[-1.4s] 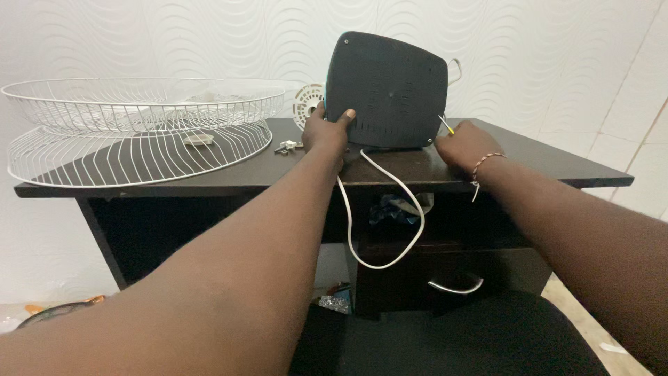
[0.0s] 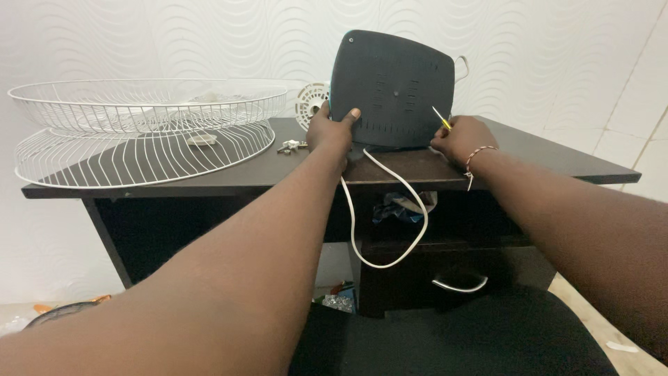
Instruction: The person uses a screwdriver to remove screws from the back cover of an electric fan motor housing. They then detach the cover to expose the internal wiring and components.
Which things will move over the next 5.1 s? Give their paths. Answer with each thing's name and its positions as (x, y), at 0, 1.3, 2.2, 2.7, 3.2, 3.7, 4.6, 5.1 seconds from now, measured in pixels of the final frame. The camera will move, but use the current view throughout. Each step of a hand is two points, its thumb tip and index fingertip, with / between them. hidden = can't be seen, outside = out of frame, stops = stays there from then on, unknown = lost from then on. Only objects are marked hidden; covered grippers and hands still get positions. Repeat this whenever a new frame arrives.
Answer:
yellow-handled screwdriver: (445, 123) (418, 128) (425, 122) (427, 121) (426, 121) (416, 130) stops
small silver screw: hidden hidden hidden (400, 134) (401, 134) (363, 98) hidden hidden
left hand: (358, 114)/(336, 105) (355, 114)/(338, 114) (367, 106)/(356, 111) (395, 131)/(393, 125) (402, 138)/(394, 130) (358, 100)/(358, 104) (338, 139)/(323, 137) (332, 141)/(318, 138)
right hand: (431, 143)/(440, 141) (408, 138)/(407, 134) (404, 140)/(406, 136) (404, 141)/(407, 138) (403, 142)/(406, 140) (400, 149)/(403, 146) (406, 144)/(408, 149) (406, 141)/(405, 147)

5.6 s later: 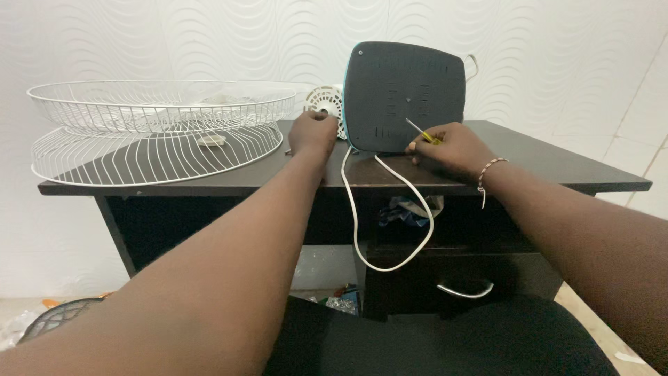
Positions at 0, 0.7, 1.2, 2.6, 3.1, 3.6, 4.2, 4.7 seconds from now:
table fan body with black and teal base: (405, 97) (434, 102) (431, 101) (413, 91) stops
yellow-handled screwdriver: (425, 135) (418, 132) (420, 139) (407, 130) (417, 116) (400, 128) (398, 129) (388, 129)
small silver screw: (360, 52) (360, 52) (360, 52) (360, 52) (360, 52) (360, 52) (369, 147) (369, 147)
left hand: (332, 120)/(325, 122) (392, 132)/(382, 127) (399, 89)/(380, 72) (387, 150)/(374, 150) (386, 156)/(366, 142) (385, 161)/(366, 148) stops
right hand: (411, 147)/(412, 154) (424, 135)/(424, 141) (397, 158)/(426, 153) (416, 141)/(405, 116) (415, 109)/(414, 111) (389, 129)/(395, 127) (387, 134)/(409, 109) (379, 140)/(389, 91)

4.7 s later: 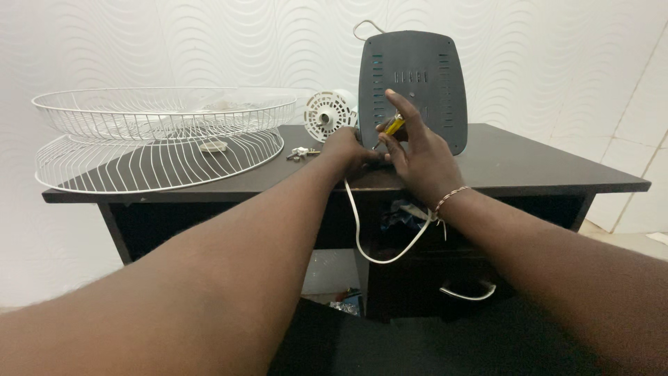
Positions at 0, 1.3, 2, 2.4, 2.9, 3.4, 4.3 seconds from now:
left hand: (388, 161)/(367, 153) (381, 161)/(366, 157) (383, 164)/(365, 154) (379, 163)/(362, 155) (380, 161)/(362, 155) (378, 158)/(360, 154) (375, 155)/(364, 153)
right hand: (382, 142)/(391, 92) (382, 135)/(377, 85) (382, 135)/(384, 90) (370, 138)/(379, 121) (380, 137)/(378, 106) (376, 138)/(378, 99) (362, 143)/(375, 124)

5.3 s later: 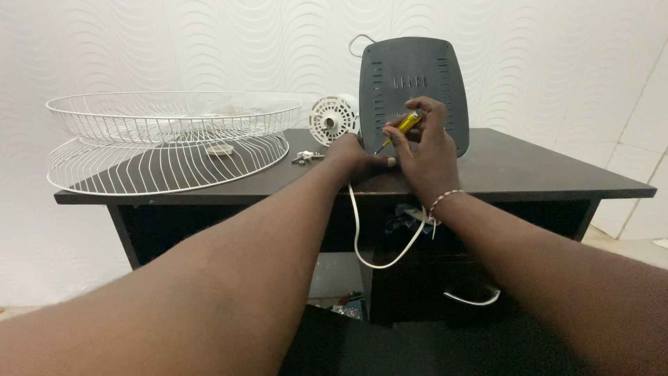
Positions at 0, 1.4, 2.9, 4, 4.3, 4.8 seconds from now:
left hand: (393, 167)/(365, 157) (389, 168)/(364, 161) (376, 160)/(360, 149) stops
right hand: (387, 130)/(409, 104) (396, 142)/(402, 91) (378, 157)/(380, 163) stops

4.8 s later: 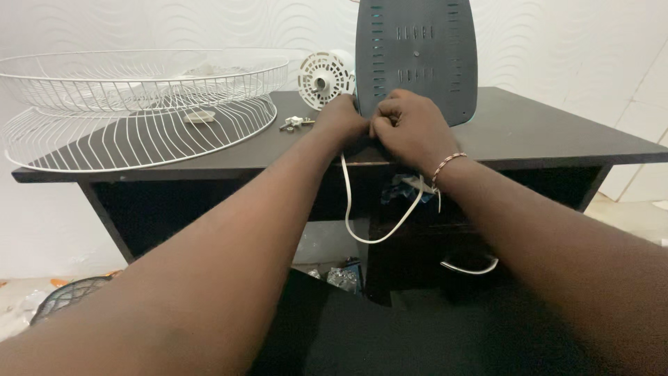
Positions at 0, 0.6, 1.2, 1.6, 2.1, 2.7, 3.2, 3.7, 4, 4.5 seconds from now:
left hand: (376, 123)/(357, 112) (371, 130)/(356, 115) (373, 128)/(357, 113) (371, 130)/(355, 114) (373, 128)/(355, 113) (382, 129)/(361, 115) (390, 129)/(367, 116) (389, 130)/(365, 117) (388, 132)/(365, 115) (389, 132)/(369, 122)
right hand: (377, 120)/(377, 128) (376, 121)/(375, 130) (377, 122)/(376, 132) (377, 122)/(378, 132) (377, 121)/(376, 129) (389, 119)/(385, 129) (353, 295)/(354, 302) (334, 292)/(324, 276) (322, 282)/(313, 258) (329, 267)/(325, 247)

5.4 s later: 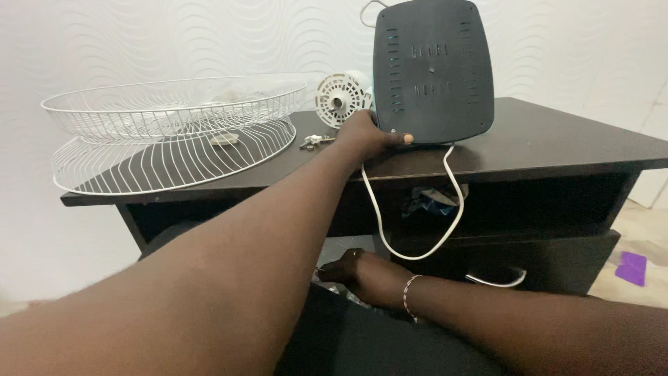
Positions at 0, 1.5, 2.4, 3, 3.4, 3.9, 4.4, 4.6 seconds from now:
yellow-handled screwdriver: hidden (430, 84) (432, 106) stops
left hand: (408, 142)/(387, 134) (407, 143)/(385, 130) (395, 140)/(379, 110) (393, 131)/(378, 126) (391, 133)/(381, 130) (393, 133)/(383, 126) (392, 128)/(381, 124) (393, 128)/(378, 130)
right hand: (344, 284)/(316, 281) (432, 84)/(416, 54) (407, 101)/(415, 103) (411, 100)/(415, 106) (429, 89)/(420, 104) (441, 92)/(421, 102) stops

